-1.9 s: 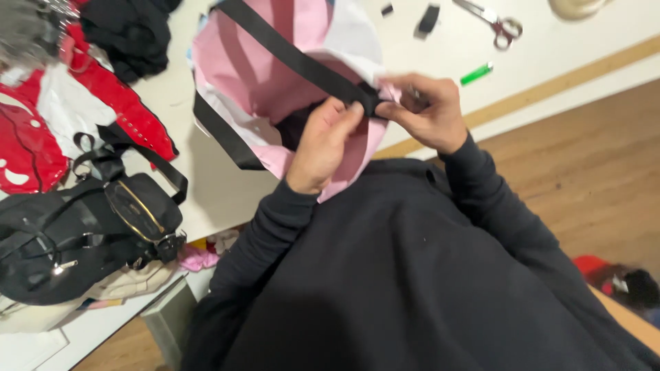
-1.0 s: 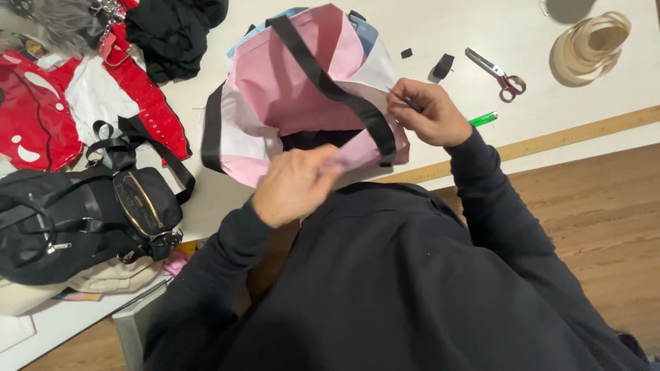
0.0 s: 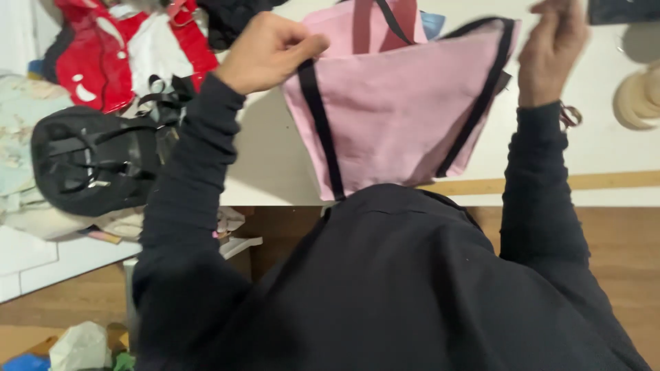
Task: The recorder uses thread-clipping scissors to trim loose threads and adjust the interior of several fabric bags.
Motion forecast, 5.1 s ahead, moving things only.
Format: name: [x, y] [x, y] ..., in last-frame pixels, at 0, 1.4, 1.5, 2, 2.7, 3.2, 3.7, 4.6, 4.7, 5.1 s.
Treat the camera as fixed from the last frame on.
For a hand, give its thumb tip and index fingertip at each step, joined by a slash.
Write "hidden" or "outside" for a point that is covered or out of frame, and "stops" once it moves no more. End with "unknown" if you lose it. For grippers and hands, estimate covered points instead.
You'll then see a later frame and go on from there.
pink, blue and black fabric tote bag: [392, 103] [356, 77] [354, 76] [365, 75] [345, 85] [346, 104] [353, 100] [361, 93] [364, 98] [372, 84]
small black thread snips: hidden hidden [446, 87] [466, 69] [473, 104] [471, 83] [497, 30] [488, 23] [513, 18] [525, 15]

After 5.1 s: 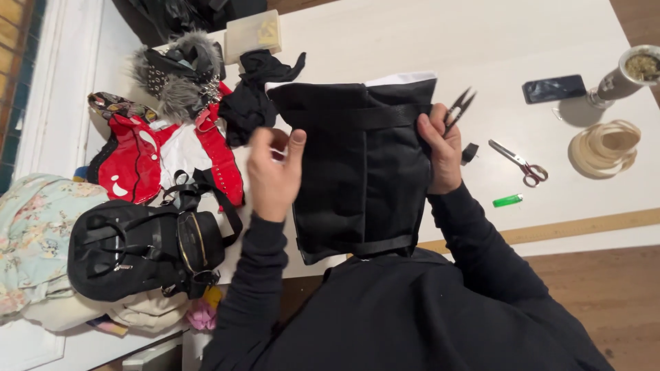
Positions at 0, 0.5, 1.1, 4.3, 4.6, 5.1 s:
pink, blue and black fabric tote bag: [358, 165] [360, 176] [357, 171] hidden hidden [464, 253]
small black thread snips: [458, 110] [471, 114] [455, 87] outside outside outside
left hand: [299, 130]/[278, 138] [294, 147]/[284, 170] [289, 130]/[285, 156] unknown
right hand: [421, 119]/[439, 136] [425, 120]/[452, 139] [421, 105]/[446, 119] outside outside outside

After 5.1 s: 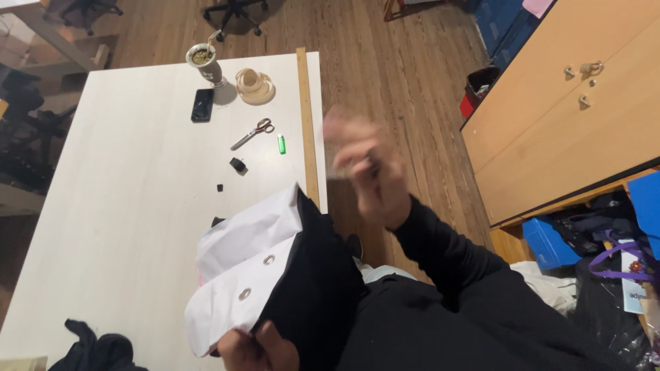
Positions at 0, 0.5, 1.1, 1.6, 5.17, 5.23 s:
pink, blue and black fabric tote bag: [276, 278] [283, 249] [266, 206] [227, 265] [201, 257] [201, 258]
small black thread snips: [361, 165] [318, 228] [377, 155] [367, 193] [264, 208] [269, 199]
left hand: [262, 322]/[249, 324] [284, 271]/[259, 264] [193, 299]/[189, 294] [267, 349]/[259, 354] [278, 320]/[265, 301] [294, 312]/[287, 293]
right hand: [354, 170]/[339, 163] [297, 228]/[313, 224] [352, 150]/[360, 158] [352, 197]/[356, 198] [259, 222]/[265, 236] [260, 222]/[269, 227]

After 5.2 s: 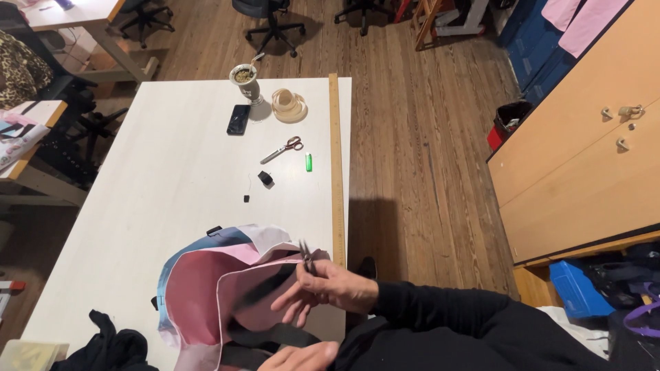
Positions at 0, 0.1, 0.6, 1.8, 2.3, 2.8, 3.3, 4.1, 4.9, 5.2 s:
pink, blue and black fabric tote bag: [242, 301] [242, 303] [261, 293] [263, 312] [277, 310] [282, 317] [283, 326] [284, 314] [297, 298] [283, 314]
small black thread snips: [307, 260] [313, 252] [333, 268] [330, 262] [367, 220] [373, 222] [387, 220] [390, 241] [312, 232] [301, 233]
left hand: outside/[298, 351] [326, 366]/[321, 346] [275, 325]/[255, 312] [258, 364]/[246, 350] unknown
right hand: [302, 276]/[305, 288] [303, 276]/[310, 279] [318, 287]/[340, 283] [312, 278]/[331, 273] [347, 228]/[351, 214] [354, 229]/[368, 233] [369, 221]/[380, 227] [368, 247]/[375, 241] [316, 245]/[325, 235] [307, 247]/[317, 233]

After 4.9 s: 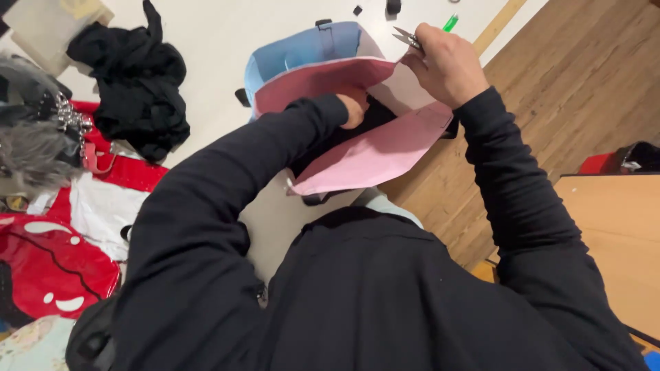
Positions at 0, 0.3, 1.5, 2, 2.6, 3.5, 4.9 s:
pink, blue and black fabric tote bag: [345, 113] [326, 118] [371, 129] [369, 133] [373, 135] [330, 116] [308, 124]
small black thread snips: [409, 39] [417, 28] [359, 94] [363, 94] [363, 95] [537, 119] outside
left hand: [354, 115]/[353, 114] [329, 120]/[336, 116] [419, 44]/[417, 35] [412, 51]/[401, 50] [417, 52]/[414, 47] [247, 139]/[239, 120] [276, 175]/[268, 164]
right hand: [403, 59]/[423, 52] [394, 52]/[418, 39] [403, 83]/[410, 106] [403, 86]/[414, 106] [403, 90]/[413, 107] [533, 131]/[549, 140] [510, 10]/[497, 43]

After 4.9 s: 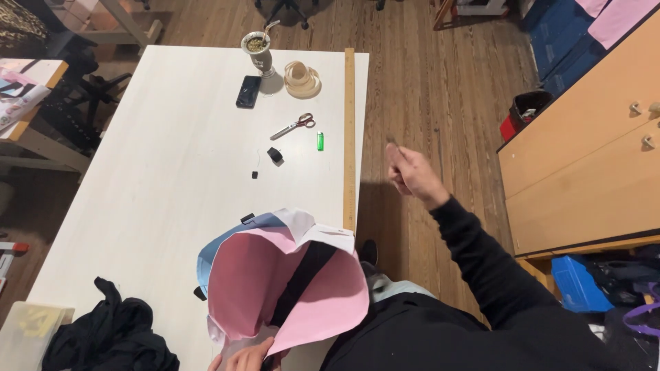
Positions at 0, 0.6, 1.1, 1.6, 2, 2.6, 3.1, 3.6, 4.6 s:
pink, blue and black fabric tote bag: [284, 283] [285, 293] [286, 304] [291, 293] [287, 282] [297, 284] [296, 291] [298, 303] [304, 293]
small black thread snips: [395, 150] [323, 209] [296, 228] [296, 228] [296, 228] [296, 228] [296, 228] [312, 204] [336, 170]
right hand: [389, 153]/[394, 171] [320, 218]/[322, 212] [330, 191]/[322, 194] [289, 239]/[290, 218] [306, 197]/[300, 197] [346, 244]/[329, 237] [350, 248]/[333, 242] [346, 187]/[344, 189] [333, 172]/[335, 167]

